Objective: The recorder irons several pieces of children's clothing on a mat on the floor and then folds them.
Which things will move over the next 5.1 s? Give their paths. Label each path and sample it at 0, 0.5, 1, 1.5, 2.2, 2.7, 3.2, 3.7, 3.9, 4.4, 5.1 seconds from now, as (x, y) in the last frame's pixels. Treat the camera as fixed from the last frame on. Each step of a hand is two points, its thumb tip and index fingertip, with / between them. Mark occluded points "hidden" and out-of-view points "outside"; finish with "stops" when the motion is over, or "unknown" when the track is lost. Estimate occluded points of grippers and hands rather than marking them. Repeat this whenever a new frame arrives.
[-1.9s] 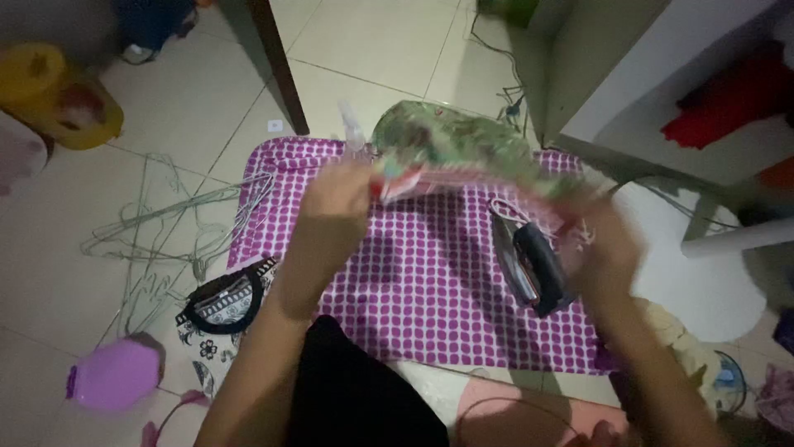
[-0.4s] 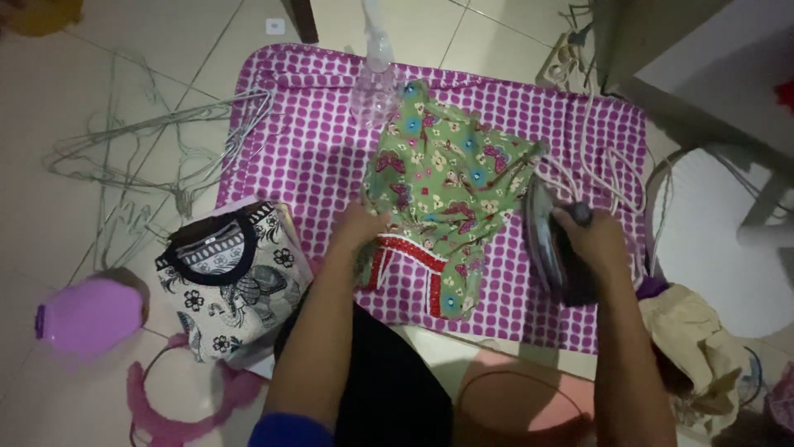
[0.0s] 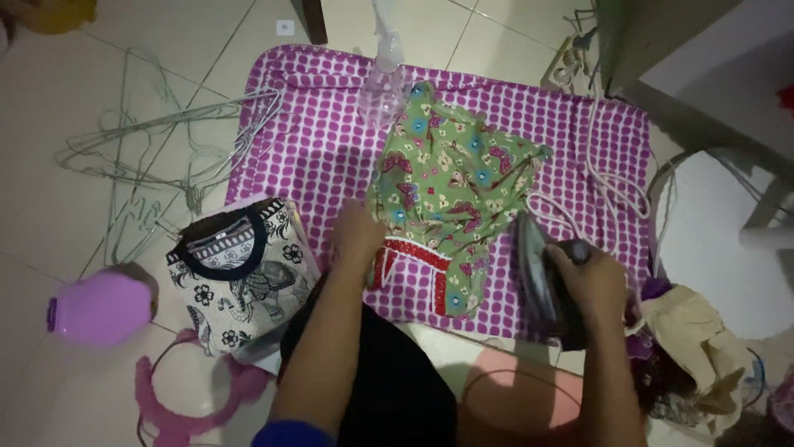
green butterfly-print child's dress with red trim: (449, 186) (443, 181) (442, 174) (474, 204) (608, 246) (538, 187) (517, 178) (465, 249) (472, 238) (463, 227) (465, 212)
dark electric iron with white cord: (550, 279) (606, 229) (605, 242) (605, 242) (605, 242) (605, 242) (605, 242) (605, 242) (605, 242) (607, 235) (534, 265)
left hand: (387, 222)/(366, 213) (495, 299)/(478, 256) (457, 273)/(453, 248) (390, 179)/(386, 182) outside (317, 54)/(338, 34) (336, 168)/(344, 173) (340, 266)/(347, 262) (357, 228)/(349, 228) (371, 168)/(357, 185) (443, 196)/(435, 178)
right hand: (548, 249)/(571, 253) (583, 180)/(603, 167) (527, 165)/(535, 152) (614, 165)/(627, 163) outside outside (689, 269)/(688, 255) (534, 369)/(540, 354) (558, 325)/(554, 298) (614, 218)/(634, 221) (541, 224)/(566, 238)

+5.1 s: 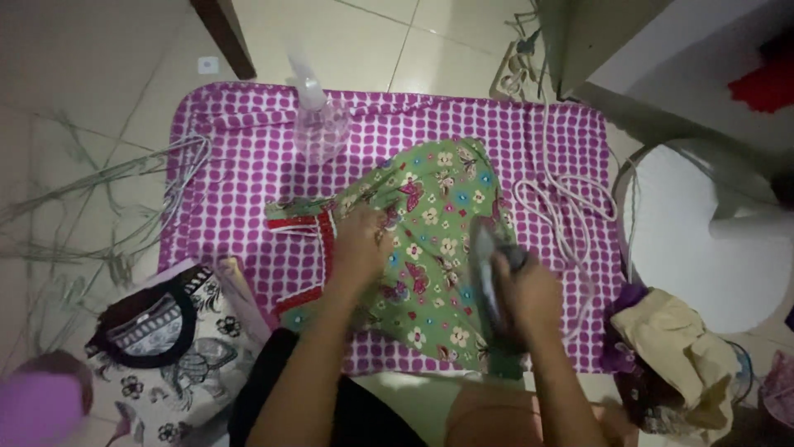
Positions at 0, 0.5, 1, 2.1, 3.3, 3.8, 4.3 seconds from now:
green butterfly-print child's dress with red trim: (416, 248) (419, 239) (413, 240) (394, 247) (401, 226) (397, 242) (403, 237)
dark electric iron with white cord: (499, 283) (497, 286) (488, 201) (411, 219) (456, 319) (442, 218) (491, 200)
left hand: (389, 236)/(379, 218) (382, 226)/(365, 197) (335, 207)/(319, 206) (327, 210)/(314, 199) (324, 213)/(312, 207) (331, 221)/(323, 225) (335, 222)/(316, 215)
right hand: (493, 254)/(521, 262) (488, 251)/(518, 260) (474, 168)/(497, 170) (383, 200)/(407, 182) (427, 315)/(442, 293) (412, 190)/(431, 186) (468, 168)/(489, 176)

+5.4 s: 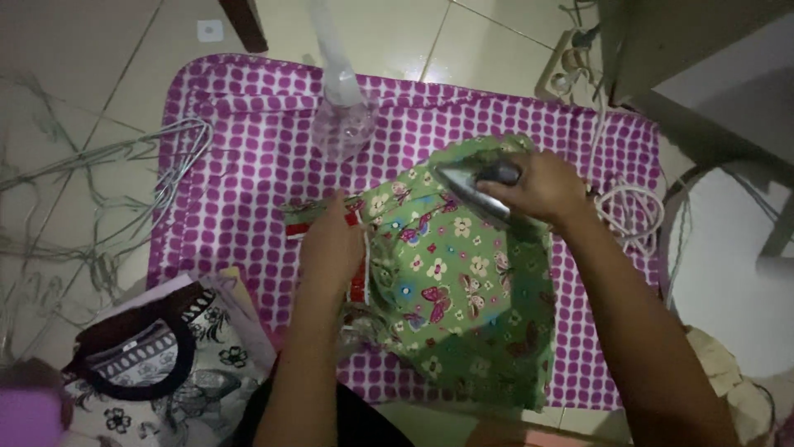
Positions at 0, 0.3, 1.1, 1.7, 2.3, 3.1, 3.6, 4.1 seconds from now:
green butterfly-print child's dress with red trim: (440, 271) (429, 278) (442, 273) (440, 262) (441, 265) outside outside hidden
dark electric iron with white cord: (490, 186) (453, 196) (511, 169) (513, 311) (505, 359) (622, 334) stops
left hand: (364, 224)/(343, 196) (350, 221)/(334, 211) (356, 238)/(336, 262) (373, 263)/(347, 264) (362, 270)/(349, 272) outside/(602, 397) unknown
right hand: (482, 189)/(499, 170) (441, 205)/(442, 180) (496, 148)/(514, 142) (506, 316)/(538, 305) (489, 383)/(511, 363) outside unknown

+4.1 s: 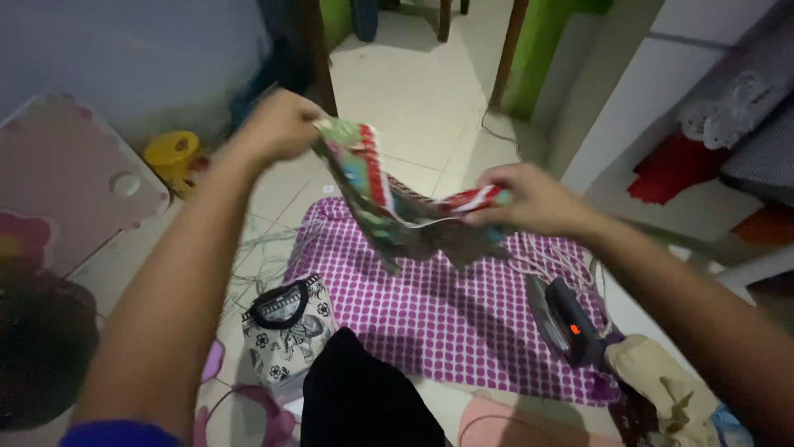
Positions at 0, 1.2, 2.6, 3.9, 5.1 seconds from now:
green butterfly-print child's dress with red trim: (416, 217) (404, 262) (415, 272) (410, 271) (408, 268)
dark electric iron with white cord: (564, 320) (564, 320) (564, 320) (534, 326) (519, 301)
left hand: (322, 129)/(323, 123) (452, 270)/(452, 265) (487, 281)/(486, 276) (495, 304)/(487, 277) (450, 284)/(445, 284)
right hand: (470, 223)/(481, 211) (493, 306)/(503, 300) (516, 302)/(516, 295) (527, 302)/(549, 308) (509, 316)/(511, 300)

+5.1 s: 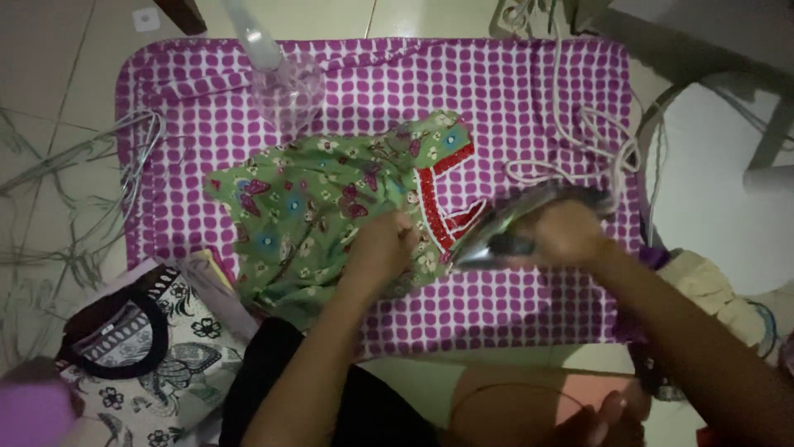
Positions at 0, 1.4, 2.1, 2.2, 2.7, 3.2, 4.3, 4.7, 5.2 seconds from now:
green butterfly-print child's dress with red trim: (337, 217) (338, 215) (335, 214) (336, 214) (340, 243) (344, 266) stops
dark electric iron with white cord: (521, 231) (518, 247) (583, 225) stops
left hand: (413, 235)/(406, 235) (413, 227)/(408, 221) (415, 222)/(408, 222) (415, 222)/(408, 221) (411, 216)/(408, 214) (408, 239)/(416, 231) (429, 228)/(425, 223) (423, 220)/(421, 215) (425, 217)/(422, 217)
right hand: (508, 271)/(510, 237) (500, 276)/(521, 246) (531, 205)/(567, 178) (483, 221)/(520, 192) (494, 348)/(489, 340) (440, 239)/(436, 223) (438, 235)/(437, 235) (484, 248)/(488, 250) (493, 228)/(496, 237)

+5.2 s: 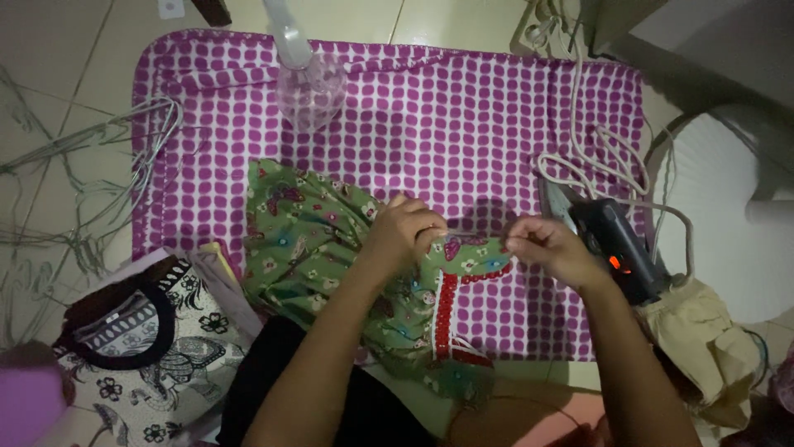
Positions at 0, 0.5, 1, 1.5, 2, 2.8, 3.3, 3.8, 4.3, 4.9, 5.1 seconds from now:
dark electric iron with white cord: (604, 248) (604, 248) (604, 248) (604, 248) (604, 248) (583, 242) (523, 251) (519, 243) (466, 225) (492, 230) (487, 230)
left hand: (444, 230)/(439, 229) (448, 239)/(445, 233) (427, 220)/(432, 215) (427, 226)/(433, 217) (423, 233)/(440, 222) (424, 238)/(447, 222) (412, 237)/(433, 216) (382, 220)/(377, 222) (370, 224)/(363, 229) stops
right hand: (507, 244)/(510, 252) (485, 302)/(493, 297) (486, 227)/(491, 228) (487, 215)/(485, 213) (486, 240)/(486, 220) (572, 220)/(595, 222) (507, 257)/(537, 237) (502, 250)/(526, 235) (444, 231)/(470, 211) (470, 231)/(492, 212) (469, 246)/(493, 218)

